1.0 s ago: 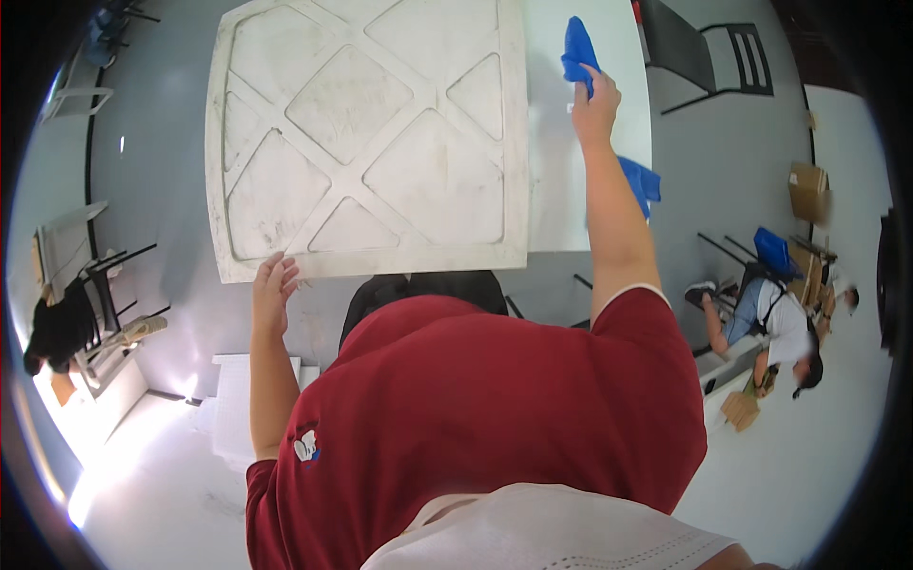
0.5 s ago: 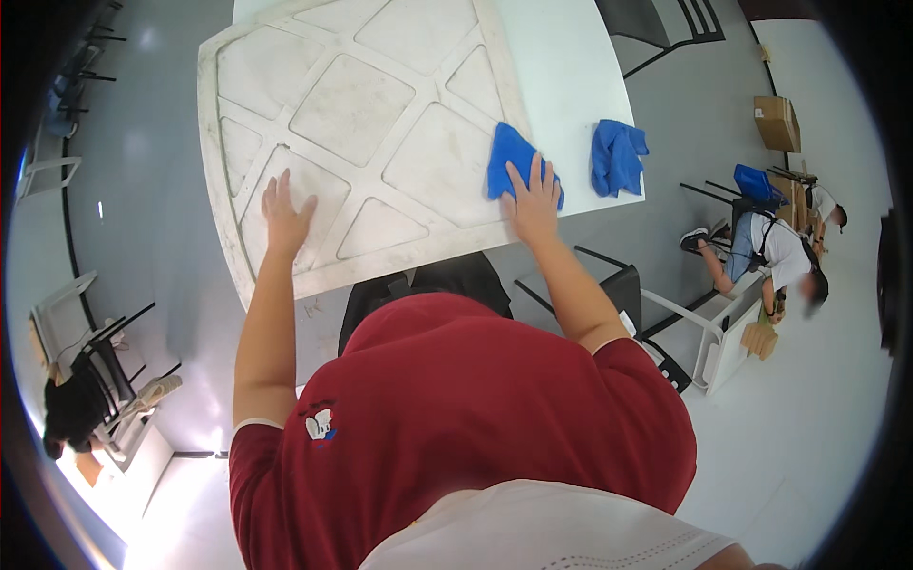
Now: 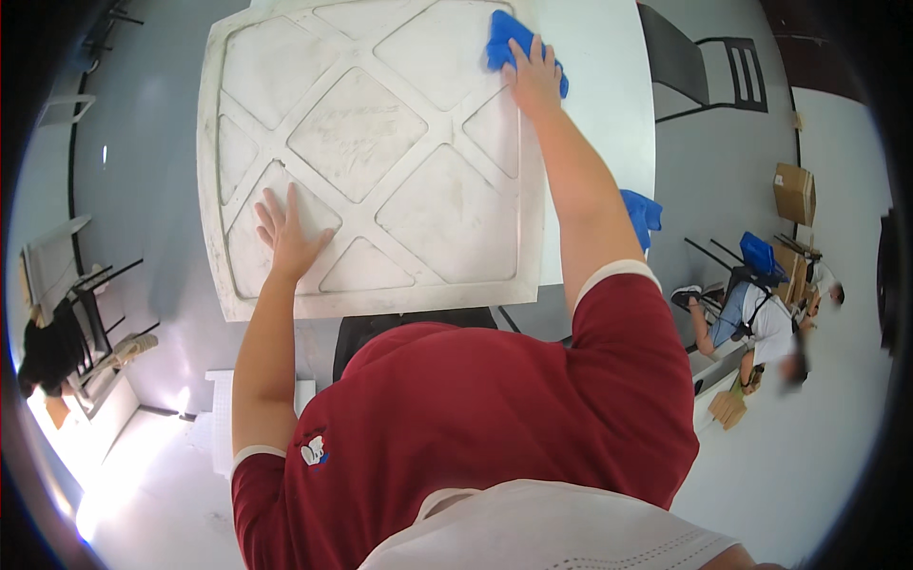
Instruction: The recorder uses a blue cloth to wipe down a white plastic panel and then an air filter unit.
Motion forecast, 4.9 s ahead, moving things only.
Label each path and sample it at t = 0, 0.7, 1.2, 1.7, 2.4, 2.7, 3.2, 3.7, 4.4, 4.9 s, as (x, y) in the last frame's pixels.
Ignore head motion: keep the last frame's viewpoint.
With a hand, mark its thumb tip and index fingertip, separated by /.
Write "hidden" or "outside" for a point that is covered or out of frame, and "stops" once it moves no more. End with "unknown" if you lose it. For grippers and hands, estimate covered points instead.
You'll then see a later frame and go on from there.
blue cloth: (519, 50) (382, 40) (430, 0) (236, 50) (219, 223) (233, 291) (261, 266) (386, 252) (342, 277) (565, 286)
left hand: (328, 233)/(291, 185) (331, 235)/(293, 186) (343, 239)/(302, 190) (356, 237)/(317, 188) (241, 312)/(228, 295) (210, 333)/(202, 321) (202, 302)/(193, 288) (213, 284)/(207, 268) (238, 283)/(227, 264) (291, 256)/(283, 232)
right hand: (504, 69)/(511, 42) (367, 61)/(362, 43) outside (218, 73)/(212, 58) (229, 240)/(213, 233) (248, 306)/(232, 302) (272, 288)/(259, 278) (400, 278)/(391, 268) (354, 305)/(334, 302) (569, 305)/(564, 296)

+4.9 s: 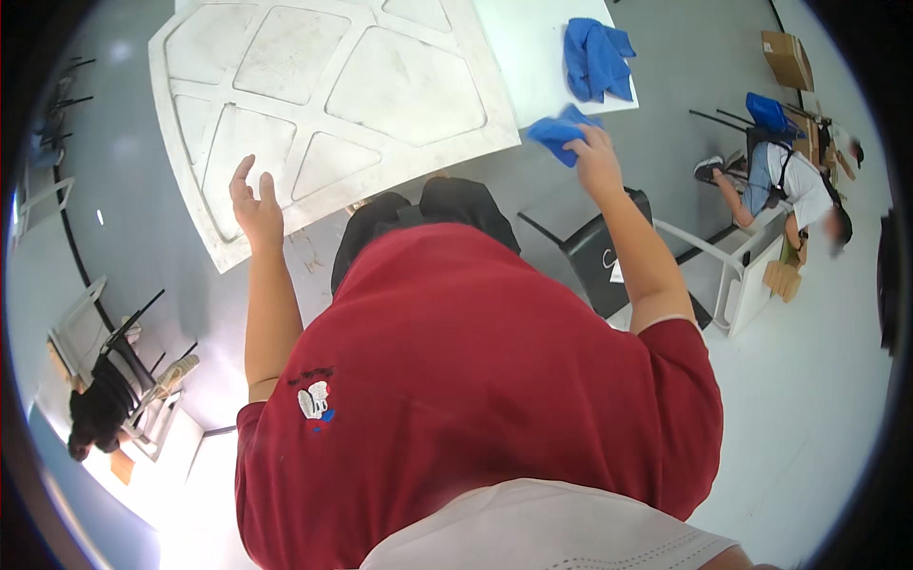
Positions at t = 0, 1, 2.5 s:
blue cloth: (562, 134) (305, 130) (358, 74)
left hand: (264, 175)/(252, 157) (245, 266)/(229, 256) (258, 241)/(239, 225)
right hand: (575, 153)/(566, 145) (309, 153)/(293, 140) (361, 100)/(336, 81)

